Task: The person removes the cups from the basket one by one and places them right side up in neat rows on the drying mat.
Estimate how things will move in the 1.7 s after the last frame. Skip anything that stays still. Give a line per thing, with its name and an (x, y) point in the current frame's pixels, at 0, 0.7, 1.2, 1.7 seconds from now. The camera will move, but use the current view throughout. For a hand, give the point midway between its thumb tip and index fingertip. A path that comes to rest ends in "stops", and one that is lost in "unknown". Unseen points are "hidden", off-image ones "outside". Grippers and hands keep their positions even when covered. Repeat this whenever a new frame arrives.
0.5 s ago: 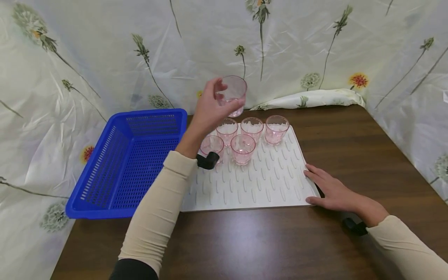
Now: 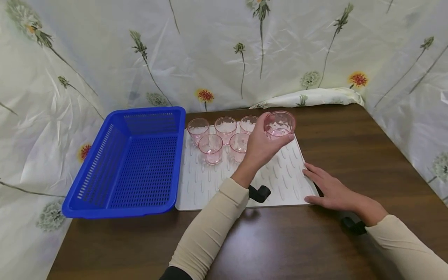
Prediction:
pink transparent cup: (279, 128) (278, 145) (277, 145) (281, 146)
left hand: (288, 125) (285, 139) stops

